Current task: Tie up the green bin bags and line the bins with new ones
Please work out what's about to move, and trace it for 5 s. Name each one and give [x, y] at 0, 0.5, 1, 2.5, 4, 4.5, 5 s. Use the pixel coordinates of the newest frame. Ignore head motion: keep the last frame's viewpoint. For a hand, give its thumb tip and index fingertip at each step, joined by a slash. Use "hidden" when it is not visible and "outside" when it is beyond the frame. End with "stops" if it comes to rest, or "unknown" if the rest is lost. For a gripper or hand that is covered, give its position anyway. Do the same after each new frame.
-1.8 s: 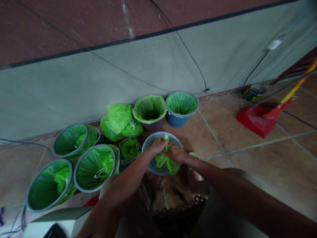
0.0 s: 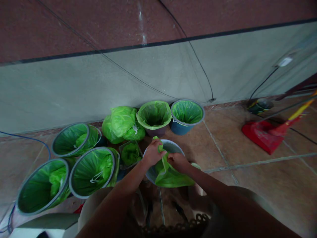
left hand: [164, 152]/[163, 145] [142, 152]/[145, 140] [154, 156]/[159, 151] [157, 147]/[157, 150] [157, 147]/[157, 147] [148, 146]/[150, 144] [157, 147]/[160, 146]

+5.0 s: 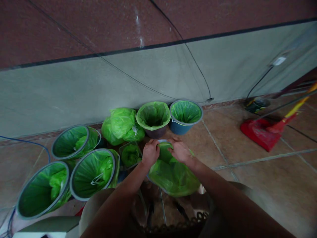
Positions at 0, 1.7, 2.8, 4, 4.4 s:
green bin bag: [173, 172] [174, 164] [176, 167] [166, 156] [166, 161]
left hand: [157, 147]/[159, 146] [151, 145]/[153, 144] [158, 150]/[162, 145] [145, 149]/[144, 147] [150, 148]/[148, 147]
right hand: [170, 149]/[168, 143] [178, 146]/[178, 142] unknown

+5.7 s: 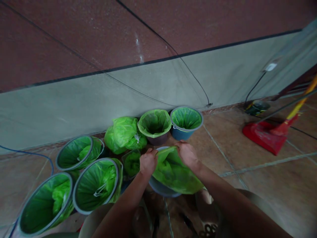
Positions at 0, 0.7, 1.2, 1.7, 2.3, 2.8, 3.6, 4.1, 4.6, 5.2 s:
green bin bag: [175, 172] [176, 173] [178, 173] [179, 174] [178, 175] [175, 168] [174, 167] [176, 172] [178, 171] [168, 176]
left hand: [157, 155]/[157, 154] [161, 157]/[160, 157] [160, 158]/[159, 157] [159, 160]/[159, 160] [155, 162]/[155, 162] [143, 159]/[144, 159] [146, 160]/[150, 157] [147, 171]/[148, 169] [157, 157]/[156, 147] [154, 189]/[157, 186]
right hand: [178, 148]/[176, 150] [170, 151]/[167, 151] [174, 147]/[174, 152] [177, 146]/[175, 151] [179, 146]/[178, 151] [181, 148]/[180, 150] [181, 156]/[178, 149] [177, 160]/[178, 162] [175, 154]/[176, 156] [178, 153]/[179, 156]

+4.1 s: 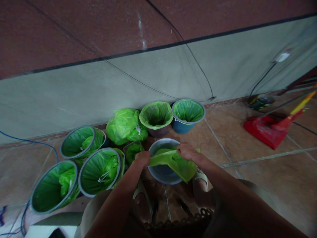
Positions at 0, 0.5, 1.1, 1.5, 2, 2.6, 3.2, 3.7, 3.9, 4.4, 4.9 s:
green bin bag: [176, 162] [178, 161] [168, 166] [170, 168] [175, 161] [176, 162] [176, 164] [176, 165] [176, 165] [173, 158] [172, 161]
left hand: [148, 160]/[149, 159] [158, 147]/[157, 138] [154, 177]/[157, 174] [160, 147]/[161, 140] [160, 151]/[160, 148] [159, 154]/[161, 149] [156, 158]/[163, 154] [156, 159]/[163, 154] [156, 159]/[162, 155] [154, 158]/[160, 153] [150, 160]/[152, 161]
right hand: [178, 151]/[179, 153] [176, 145]/[176, 148] [178, 144]/[179, 147] [176, 145]/[177, 148] [174, 146]/[174, 149] [174, 145]/[174, 149] [174, 144]/[173, 148] [176, 144]/[175, 147] [176, 143]/[175, 146] [179, 142]/[179, 145] [179, 144]/[179, 146]

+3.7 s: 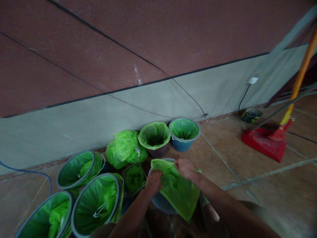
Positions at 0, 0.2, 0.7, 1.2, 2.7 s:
green bin bag: [178, 188] [179, 189] [175, 181] [174, 184] [174, 189]
left hand: [158, 182]/[164, 177] [158, 183]/[164, 177] [155, 182]/[161, 176] [151, 185]/[153, 185] [154, 180]/[155, 169]

